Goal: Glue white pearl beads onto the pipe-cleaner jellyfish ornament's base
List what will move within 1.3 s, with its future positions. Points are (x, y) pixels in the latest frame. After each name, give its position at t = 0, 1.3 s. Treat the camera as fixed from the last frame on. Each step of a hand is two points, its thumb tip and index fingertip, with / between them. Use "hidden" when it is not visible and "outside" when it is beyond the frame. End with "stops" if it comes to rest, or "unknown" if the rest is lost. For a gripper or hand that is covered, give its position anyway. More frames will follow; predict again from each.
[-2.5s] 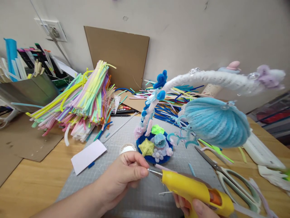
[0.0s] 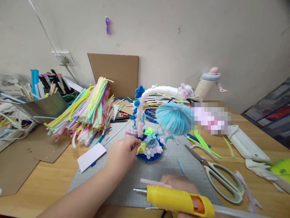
yellow hot glue gun: (178, 201) (171, 193)
left hand: (136, 145)/(141, 145) (133, 145)/(134, 146)
right hand: outside/(169, 214) (174, 212)/(157, 202)

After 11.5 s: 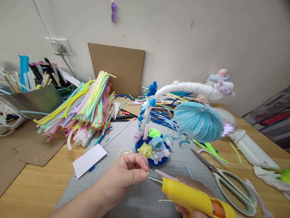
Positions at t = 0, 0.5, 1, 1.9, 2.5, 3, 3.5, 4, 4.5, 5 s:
white pearl bead: (148, 174) (142, 159) hidden hidden hidden hidden hidden hidden hidden hidden
left hand: (151, 174)/(147, 174) (145, 160)/(141, 161) (138, 151)/(141, 153) (138, 149)/(142, 149) (139, 149)/(142, 149) (140, 149)/(142, 148) (140, 150)/(143, 150) (140, 150)/(143, 147) (140, 149)/(142, 149) (141, 149)/(143, 150)

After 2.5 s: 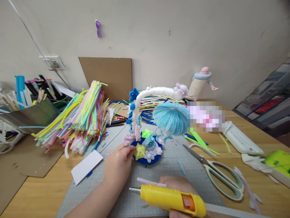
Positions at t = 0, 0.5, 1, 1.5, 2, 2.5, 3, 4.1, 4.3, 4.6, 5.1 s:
left hand: (133, 150)/(136, 151) (133, 151)/(136, 150) (134, 152)/(137, 152) (133, 152)/(136, 148) (134, 151)/(136, 151) (134, 151)/(137, 151) (134, 152)/(137, 151) (132, 153)/(130, 156) (109, 141)/(107, 147) (112, 144)/(102, 151) (110, 145)/(112, 152)
right hand: outside/(171, 217) (174, 217)/(163, 216) (172, 217)/(163, 217) outside/(163, 214) (173, 217)/(162, 214) (173, 217)/(162, 214) (169, 215)/(170, 215) (169, 215)/(166, 214) outside/(165, 215) outside/(161, 211) (170, 214)/(157, 212)

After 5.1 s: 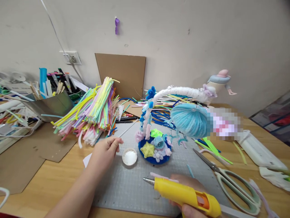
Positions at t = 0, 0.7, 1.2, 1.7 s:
left hand: (121, 139)/(122, 146) (136, 159)/(138, 159) stops
right hand: (185, 213)/(169, 210) (186, 215)/(174, 217) (182, 209)/(174, 212) unknown

